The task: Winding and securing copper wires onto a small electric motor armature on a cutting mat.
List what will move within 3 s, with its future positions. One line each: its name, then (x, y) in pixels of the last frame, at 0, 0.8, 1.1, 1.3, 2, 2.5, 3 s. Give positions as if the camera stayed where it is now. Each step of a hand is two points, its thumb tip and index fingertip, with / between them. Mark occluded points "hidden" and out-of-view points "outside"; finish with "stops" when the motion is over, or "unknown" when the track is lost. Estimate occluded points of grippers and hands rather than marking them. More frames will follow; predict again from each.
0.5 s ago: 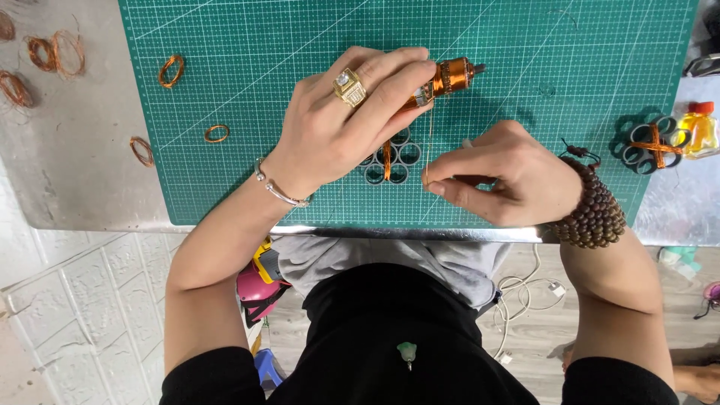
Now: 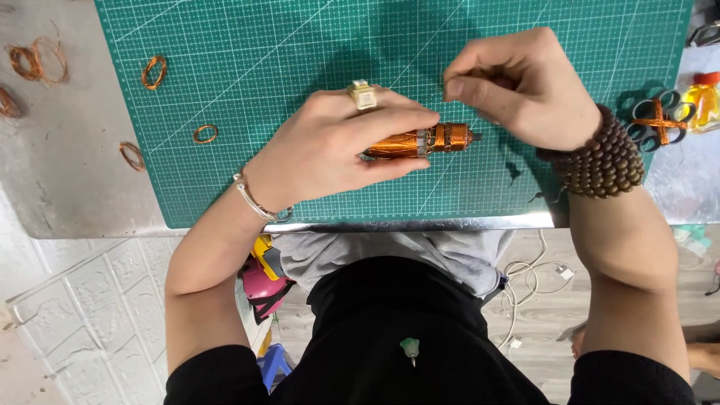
copper-wound motor armature: (414, 142) (423, 96) (431, 122) (413, 82) (400, 97) (405, 115) (393, 87)
thin copper wire strand: (442, 104) (435, 102) (433, 101) (431, 100) hidden hidden (409, 136)
left hand: (423, 163)/(431, 117) (414, 96)/(417, 90) (426, 110)/(417, 117) (414, 95)/(408, 64) (406, 106)/(389, 82) (421, 137)/(406, 87) (406, 98)/(390, 64)
right hand: (446, 83)/(444, 102) (458, 78)/(451, 99) (443, 77)/(445, 97) (438, 110)/(440, 119) (417, 104)/(418, 118) (436, 106)/(431, 120) (422, 166)/(410, 173)

